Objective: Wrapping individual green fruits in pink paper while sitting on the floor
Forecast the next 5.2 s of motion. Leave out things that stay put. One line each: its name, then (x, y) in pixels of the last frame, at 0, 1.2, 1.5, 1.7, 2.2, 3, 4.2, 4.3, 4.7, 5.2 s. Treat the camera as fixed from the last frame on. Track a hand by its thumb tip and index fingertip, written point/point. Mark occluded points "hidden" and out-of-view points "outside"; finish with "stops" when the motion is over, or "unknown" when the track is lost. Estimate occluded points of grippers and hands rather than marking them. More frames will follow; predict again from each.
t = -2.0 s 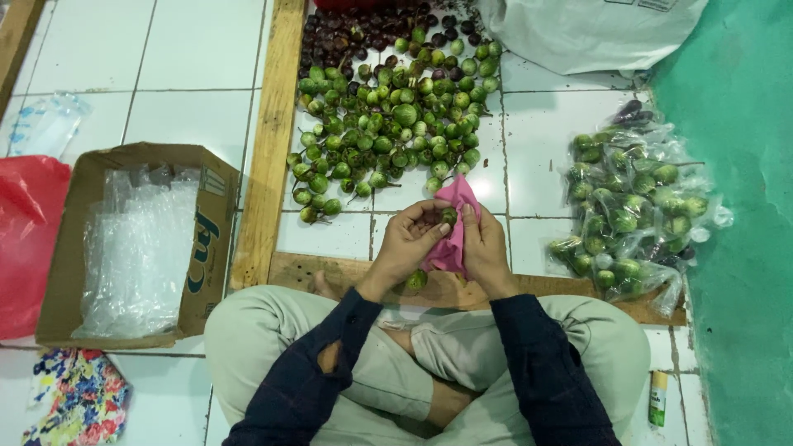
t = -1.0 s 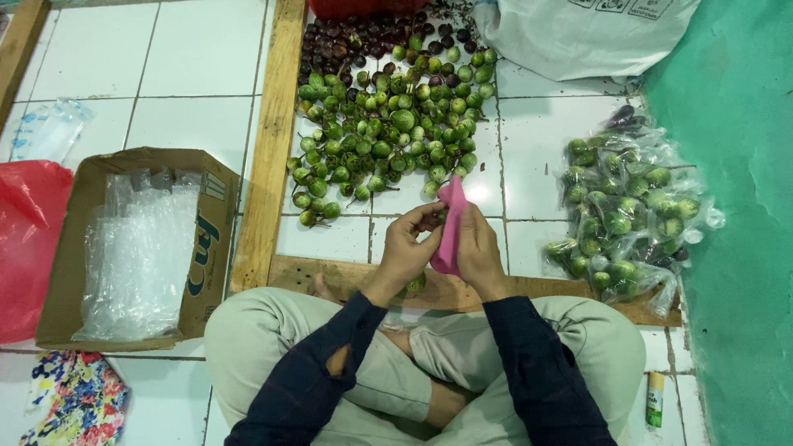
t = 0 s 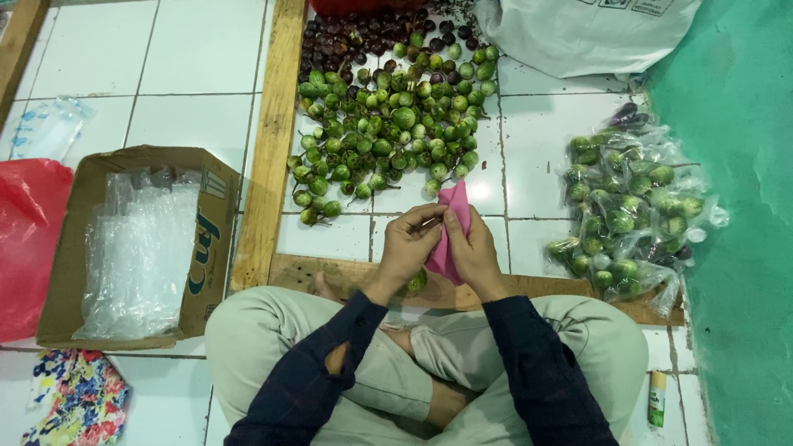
pink cloth: (450, 230) (457, 233) (449, 231) (456, 229) (456, 225) (444, 242) (447, 264) (449, 264) (435, 265) (449, 275)
small green fruit: (442, 219) (449, 215) (444, 215) (446, 217) (442, 216) hidden hidden hidden (351, 293) (351, 293)
left hand: (445, 227)/(445, 206) (447, 222)/(446, 200) (442, 214)/(448, 210) (440, 214)/(447, 215) (435, 210)/(442, 219) (403, 238)/(393, 237) (357, 297)/(356, 292) (349, 298)/(347, 295) (290, 316)/(284, 309) (208, 263)/(201, 260)
right hand: (448, 209)/(443, 221) (469, 205)/(453, 224) (449, 216)/(450, 212) (461, 210)/(456, 222) (466, 214)/(452, 213) (437, 236)/(441, 240) (422, 287)/(461, 255) (425, 279)/(462, 251) (397, 279)/(409, 260) (200, 272)/(207, 261)

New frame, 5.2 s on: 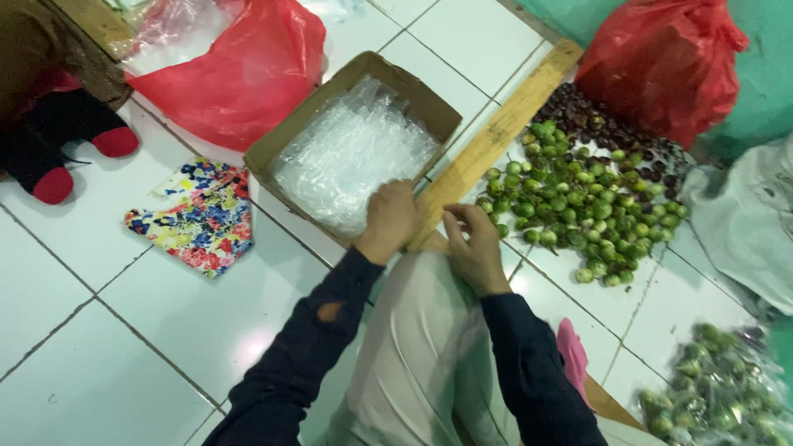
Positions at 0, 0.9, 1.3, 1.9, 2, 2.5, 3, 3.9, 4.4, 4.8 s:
yellow-green round fruit: (535, 338) (535, 338) (535, 338) (535, 338) (535, 338) (535, 338) (535, 338) (545, 336) (642, 329) (646, 325)
small clear plastic bag: hidden (379, 177) (472, 172) (658, 284) (672, 291) (630, 293) (644, 307) (626, 283) (658, 291) (674, 279)
left hand: (418, 203)/(408, 195) (359, 154)/(357, 149) (429, 186)/(441, 167) (679, 320)/(666, 270) (689, 317)/(678, 301) (607, 289)/(617, 282) (632, 309)/(641, 297) (618, 266)/(618, 263) (643, 295)/(653, 291) (663, 312)/(670, 310)
right hand: (446, 214)/(447, 208) (413, 178)/(415, 171) (558, 168)/(504, 174) (662, 272)/(667, 263) (674, 288)/(679, 278) (643, 320)/(639, 311) (635, 325)/(656, 311) (537, 345)/(540, 329) (630, 338)/(639, 312) (636, 331)/(646, 312)

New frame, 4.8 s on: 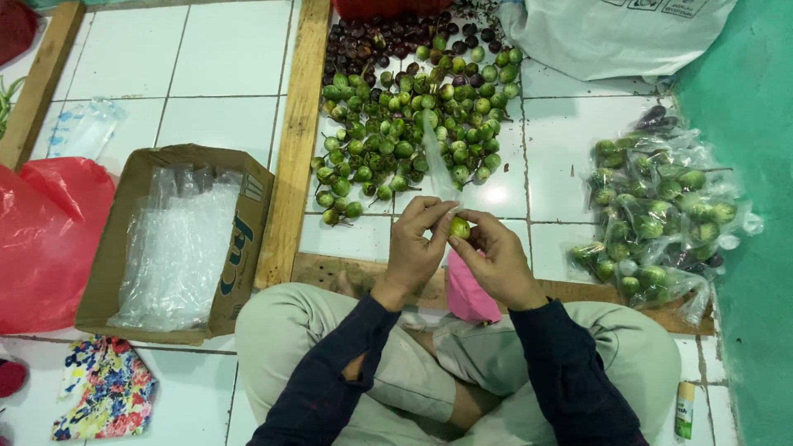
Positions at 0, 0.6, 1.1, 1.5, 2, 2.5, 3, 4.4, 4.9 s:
small green fruit: (359, 282) (359, 282) (359, 282) (359, 282) (359, 282) (359, 282) hidden (445, 229) hidden
pale green round fruit: (410, 281) (409, 282) (408, 282) (407, 280) (448, 229) (446, 230) hidden hidden hidden
small clear plastic bag: (439, 173) (451, 219) (430, 215) (433, 224) (435, 223) (438, 244) (434, 228) (439, 239) (438, 237)
left hand: (450, 212)/(457, 203) (438, 216)/(448, 209) (416, 205)/(424, 197) (417, 208)/(425, 202) (423, 210)/(431, 203) (431, 220)/(437, 216) (418, 215)/(424, 211) (434, 220)/(441, 216) (427, 215)/(437, 212)
right hand: (452, 240)/(458, 212) (461, 221)/(464, 221) (408, 298)/(411, 276) (412, 294)/(412, 271) (445, 242)/(440, 212) (444, 246)/(452, 221) (430, 260)/(423, 255) (440, 236)/(447, 226) (453, 235)/(449, 222)

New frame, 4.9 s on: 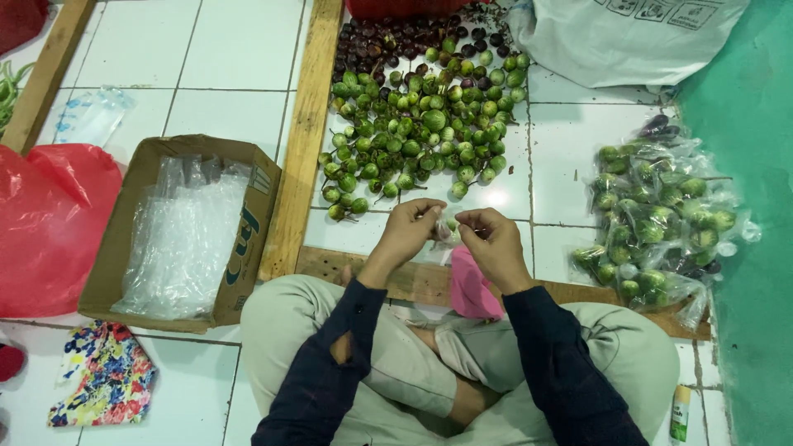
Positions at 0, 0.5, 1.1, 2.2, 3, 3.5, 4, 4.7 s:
small clear plastic bag: (446, 232) (457, 226) (460, 223) (493, 220) (487, 202) (474, 274) (458, 229) (461, 225)
left hand: (436, 209)/(446, 207) (444, 216)/(442, 213) (441, 215)/(445, 210) (469, 233)/(473, 246) (460, 210)/(465, 195) (437, 244)/(442, 257) (457, 227)/(462, 210) (460, 218)/(457, 215)
right hand: (461, 230)/(457, 217) (465, 225)/(460, 213) (481, 232)/(473, 213) (528, 184)/(521, 195) (461, 238)/(453, 244) (460, 268)/(445, 247) (461, 226)/(460, 213) (467, 225)/(462, 217)

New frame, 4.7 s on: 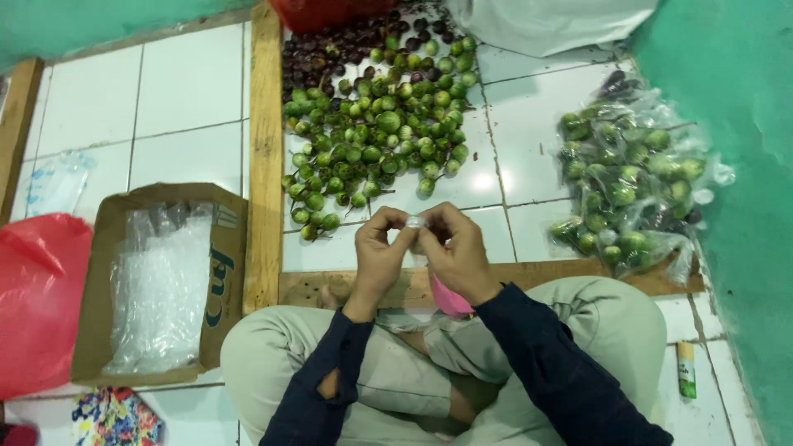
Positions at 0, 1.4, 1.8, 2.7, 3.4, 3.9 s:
pink cloth: (447, 295) (447, 295) (447, 295) (447, 295) (433, 274) (419, 265)
small clear plastic bag: (418, 230) (557, 124) (571, 127) (561, 112) stops
left hand: (417, 223)/(412, 220) (554, 97)/(550, 108) (600, 85)/(593, 93) (421, 239)/(423, 228) (401, 258)/(397, 246) (424, 215)/(415, 193)
right hand: (423, 230)/(416, 223) (526, 164)/(542, 148) (544, 147)/(551, 141) (485, 169)/(494, 165) (427, 299)/(435, 265) (435, 278)/(427, 272)

